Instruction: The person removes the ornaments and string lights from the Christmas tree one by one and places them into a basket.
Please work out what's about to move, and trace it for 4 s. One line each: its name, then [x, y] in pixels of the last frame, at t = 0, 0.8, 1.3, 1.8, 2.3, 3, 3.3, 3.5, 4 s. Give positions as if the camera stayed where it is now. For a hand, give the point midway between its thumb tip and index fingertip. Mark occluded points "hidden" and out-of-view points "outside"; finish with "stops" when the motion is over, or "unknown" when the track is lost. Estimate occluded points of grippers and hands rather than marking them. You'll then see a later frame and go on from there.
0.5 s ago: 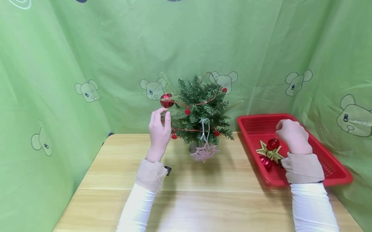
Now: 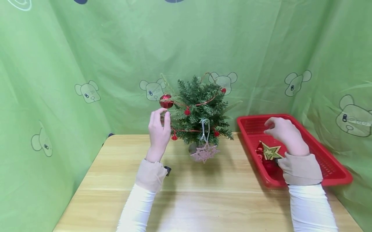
left hand: [177, 111] [169, 106] [165, 97] [168, 101] [172, 107] [164, 95] [164, 86] [166, 85] [169, 87]
right hand: [273, 128] [246, 119] [241, 115] [240, 117] [238, 112] [240, 115] [232, 117] [228, 118] [230, 116]

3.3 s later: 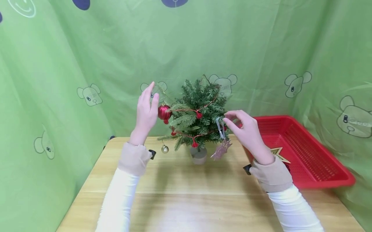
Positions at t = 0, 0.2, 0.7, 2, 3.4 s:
pink glitter snowflake ornament: [221, 150] [222, 150] [221, 149] [227, 131] hidden
left hand: [165, 88] [167, 87] [170, 90] [186, 102] unknown
right hand: [233, 117] [229, 119] [231, 116] [241, 109] unknown

